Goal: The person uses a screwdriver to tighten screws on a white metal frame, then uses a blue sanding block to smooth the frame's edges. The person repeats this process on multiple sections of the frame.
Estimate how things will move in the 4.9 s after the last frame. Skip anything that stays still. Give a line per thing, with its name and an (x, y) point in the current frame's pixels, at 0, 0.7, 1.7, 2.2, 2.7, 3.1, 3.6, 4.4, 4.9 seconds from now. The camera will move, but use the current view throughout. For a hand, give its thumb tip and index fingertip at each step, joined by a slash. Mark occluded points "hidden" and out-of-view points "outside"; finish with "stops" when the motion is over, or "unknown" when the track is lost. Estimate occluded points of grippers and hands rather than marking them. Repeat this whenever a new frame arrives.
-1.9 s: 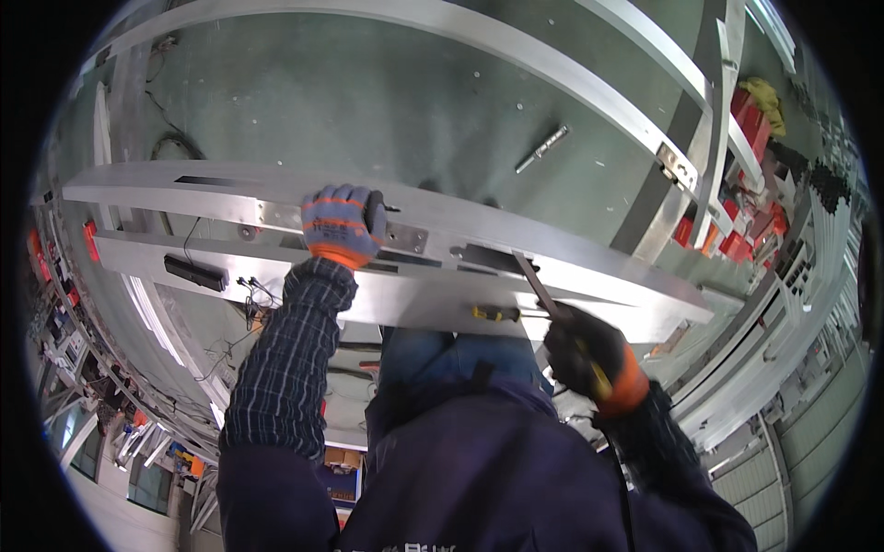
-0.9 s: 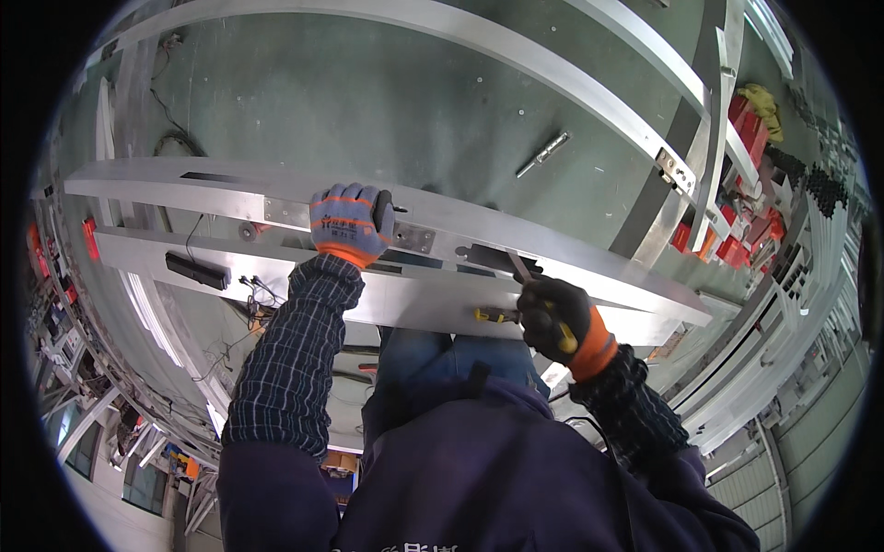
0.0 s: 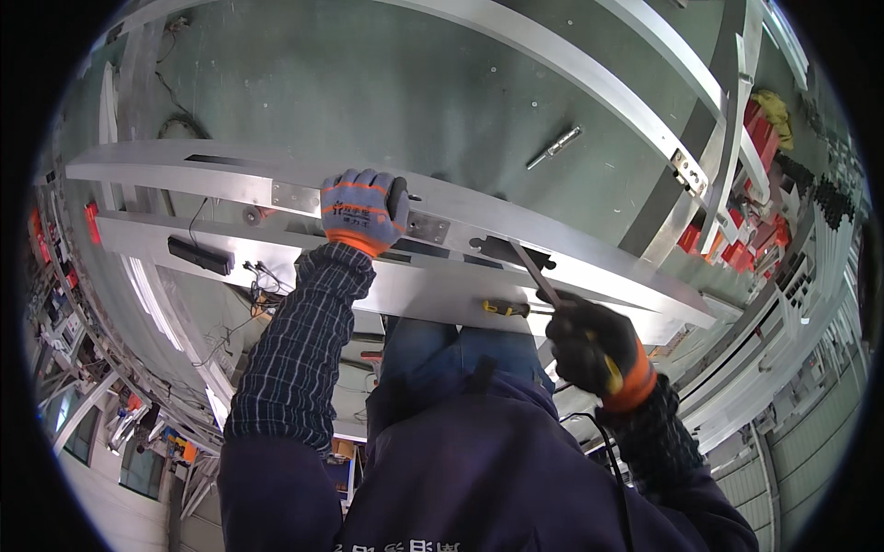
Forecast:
flat metal file with yellow-black handle: (557, 302) (530, 289) (564, 310) (548, 275) (569, 309) (570, 307) (548, 273) (557, 281) (580, 308)
right hand: (569, 317)/(549, 308) (543, 306)/(523, 301) (571, 327)/(557, 334) (545, 306)/(540, 299) (588, 313)/(570, 318) (589, 313)/(566, 314) (548, 301)/(542, 289) (567, 303)/(555, 300) (600, 314)/(577, 307)

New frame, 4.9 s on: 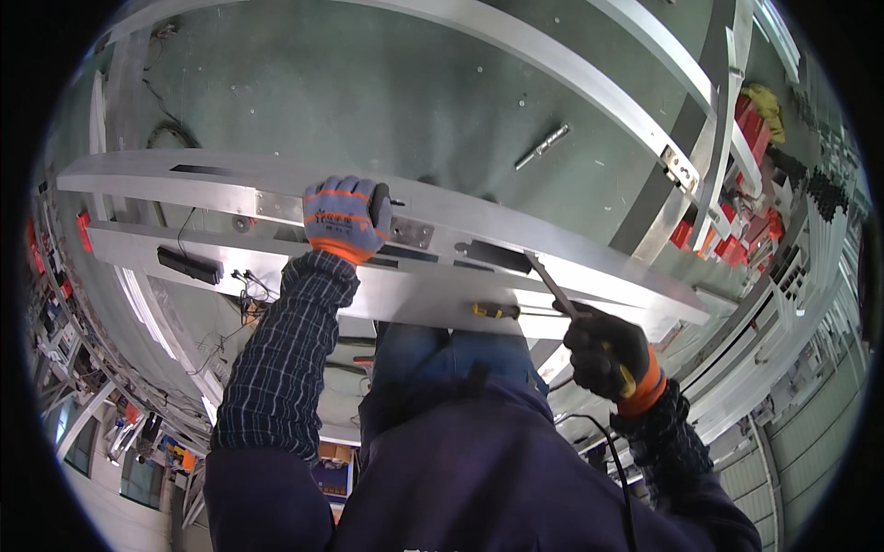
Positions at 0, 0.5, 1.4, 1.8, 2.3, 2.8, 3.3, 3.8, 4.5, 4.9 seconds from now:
flat metal file with yellow-black handle: (570, 310) (539, 271) (560, 313) (553, 307) (514, 271) (531, 308) (512, 312) (497, 313) (491, 308) (494, 322)
right hand: (591, 316)/(567, 310) (541, 296)/(534, 293) (582, 325)/(564, 320) (565, 321)/(548, 324) (514, 308)/(510, 297) (547, 310)/(523, 312) (523, 338)/(506, 322) (503, 343)/(490, 312) (495, 329)/(490, 332) (502, 329)/(492, 314)

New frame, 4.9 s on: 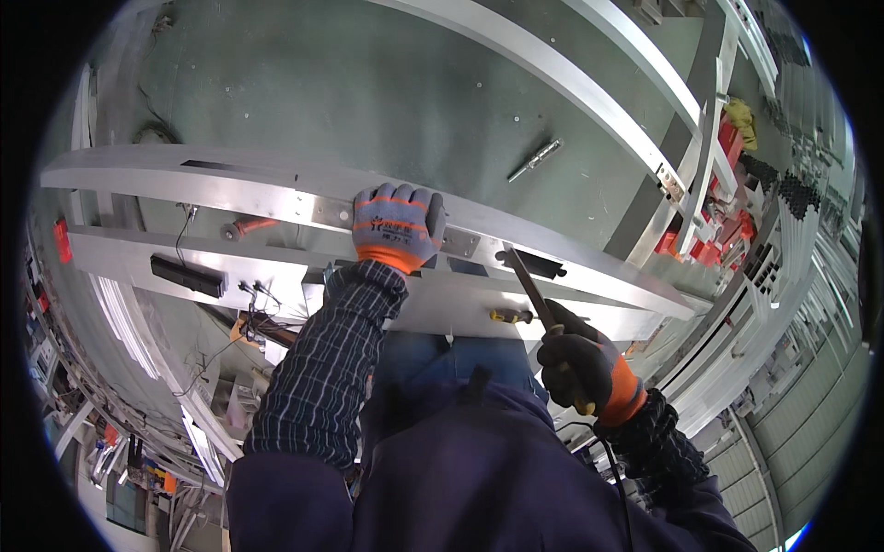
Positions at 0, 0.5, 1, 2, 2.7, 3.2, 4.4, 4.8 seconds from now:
flat metal file with yellow-black handle: (547, 320) (528, 295) (536, 327) (539, 300) (542, 302) (584, 321) (542, 306) (565, 311)
right hand: (556, 325)/(543, 313) (524, 316)/(521, 318) (529, 337)/(517, 338) (561, 345)/(549, 310) (569, 332)/(563, 318) (604, 350)/(589, 308) (536, 331)/(530, 329) (559, 321)/(546, 315)

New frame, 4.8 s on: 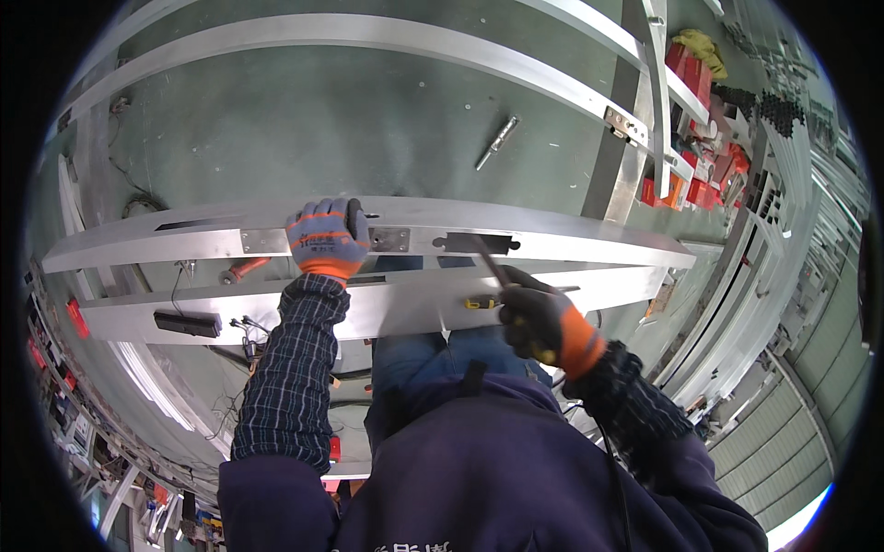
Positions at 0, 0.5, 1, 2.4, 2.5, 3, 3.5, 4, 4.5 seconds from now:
flat metal file with yellow-black handle: (504, 283) (547, 290) (521, 266) (408, 297) (411, 307) (472, 340) stops
black wired electric lock with blue faceplate: hidden hidden hidden (288, 320) (293, 337) (507, 384) (622, 326) (638, 302) (608, 260)
left hand: (354, 209)/(344, 210) (354, 213)/(344, 214) (359, 209)/(347, 208) (308, 340)/(266, 336) (317, 358)/(269, 350) (529, 436)/(524, 356) (441, 288)/(448, 256) (428, 271)/(432, 254) (426, 208)/(423, 212)
right hand: (511, 294)/(498, 291) (555, 294)/(545, 298) (517, 295)/(519, 293) (442, 312)/(428, 277) (438, 316)/(426, 277) (541, 376)/(522, 364) (621, 345)/(647, 304) (637, 324)/(639, 271) (610, 274)/(603, 238)

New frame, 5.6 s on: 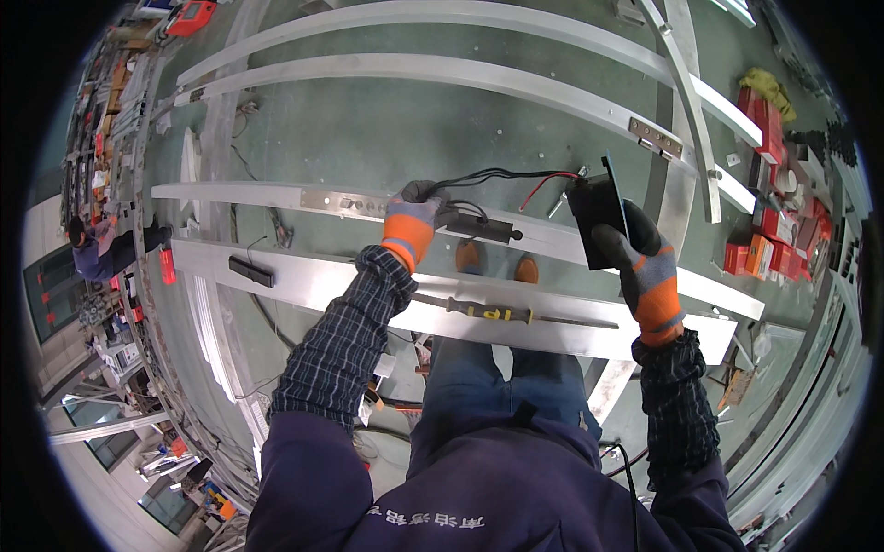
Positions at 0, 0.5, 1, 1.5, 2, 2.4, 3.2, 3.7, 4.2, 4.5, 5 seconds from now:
black wired electric lock with blue faceplate: (599, 217) (606, 217) (628, 235) (616, 255) (605, 259) (587, 270) (557, 298) (534, 272) (517, 232) (501, 222) (510, 212)
left hand: (441, 194)/(438, 185) (450, 189)/(445, 180) (476, 255)/(447, 233) (504, 248)/(500, 246) (444, 221)/(449, 219) (472, 235)/(453, 226) (474, 236)/(484, 224) (481, 276)/(474, 230) (455, 255)/(446, 218) (483, 275)/(470, 249) (468, 217)/(470, 214)
right hand: (601, 233)/(604, 203) (607, 228)/(606, 205) (630, 246)/(632, 224) (625, 282)/(634, 245) (613, 288)/(624, 250) (594, 302)/(606, 257) (580, 325)/(572, 277) (554, 299)/(547, 252) (534, 261)/(532, 220) (524, 250)/(520, 210) (530, 237)/(530, 202)

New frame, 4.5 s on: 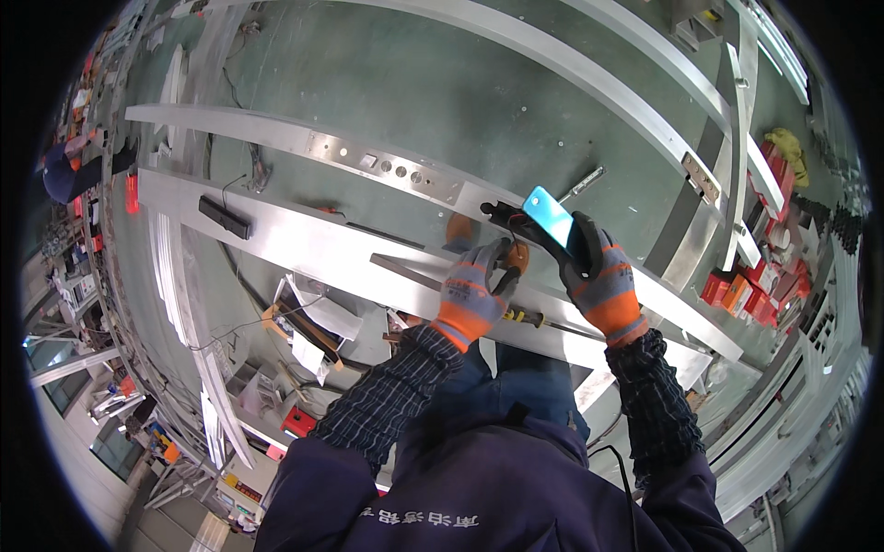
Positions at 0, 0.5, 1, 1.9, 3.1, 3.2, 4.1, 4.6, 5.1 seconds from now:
black wired electric lock with blue faceplate: (550, 225) (563, 218) (534, 231) (526, 229) (520, 250) stops
left hand: (510, 274)/(503, 243) (511, 208)/(512, 204) (496, 252)/(471, 221) (489, 224)/(463, 203) (482, 253)/(484, 221) (482, 254)/(484, 221) (485, 253)/(471, 229) (476, 258)/(474, 220) (475, 255)/(473, 217)
right hand: (566, 262)/(574, 219) (579, 251)/(587, 214) (553, 259)/(556, 215) (564, 261)/(578, 226) (547, 278)/(563, 253) (546, 279)/(564, 253) (542, 284)/(568, 260) stops

